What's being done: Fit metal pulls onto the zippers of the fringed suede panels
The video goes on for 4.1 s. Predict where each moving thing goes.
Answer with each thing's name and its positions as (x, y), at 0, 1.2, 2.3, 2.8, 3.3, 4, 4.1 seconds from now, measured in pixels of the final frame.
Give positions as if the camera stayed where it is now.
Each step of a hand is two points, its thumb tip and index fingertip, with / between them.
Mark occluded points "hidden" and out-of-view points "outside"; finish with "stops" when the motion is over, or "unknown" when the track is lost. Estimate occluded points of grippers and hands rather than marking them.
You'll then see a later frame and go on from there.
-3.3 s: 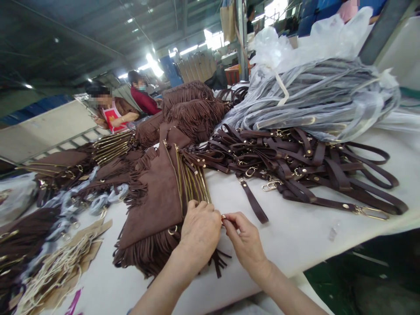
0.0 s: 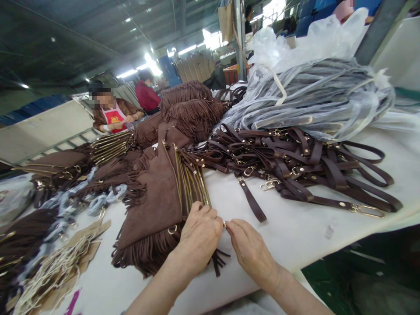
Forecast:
left hand: (217, 226)/(216, 231) (217, 224)/(217, 229) (218, 225)/(217, 230) (214, 239)/(218, 237) (220, 267)/(224, 254) (223, 241)/(223, 236) (221, 245)/(221, 237)
right hand: (233, 232)/(225, 226) (233, 222)/(229, 228) (231, 218)/(229, 224) (221, 240)/(223, 236) (224, 238)/(225, 235) (225, 240)/(221, 244) (225, 242)/(219, 247)

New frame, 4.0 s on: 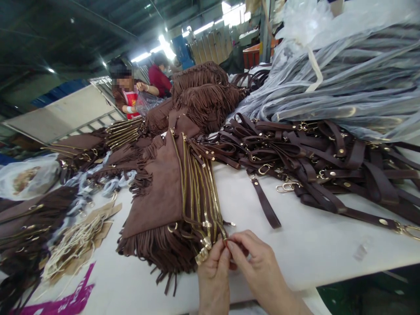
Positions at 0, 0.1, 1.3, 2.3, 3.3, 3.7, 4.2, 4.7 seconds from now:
left hand: (230, 245)/(229, 237) (227, 248)/(228, 238) (222, 252)/(227, 238) (222, 251)/(230, 241) (221, 245)/(221, 245) (220, 243)/(222, 243) (223, 237)/(234, 245) (221, 239)/(225, 247)
right hand: (232, 244)/(227, 247) (232, 246)/(225, 250) (223, 243)/(222, 254) (225, 248)/(228, 258) (225, 244)/(226, 252) (229, 251)/(228, 259) (234, 234)/(233, 249) (221, 237)/(223, 242)

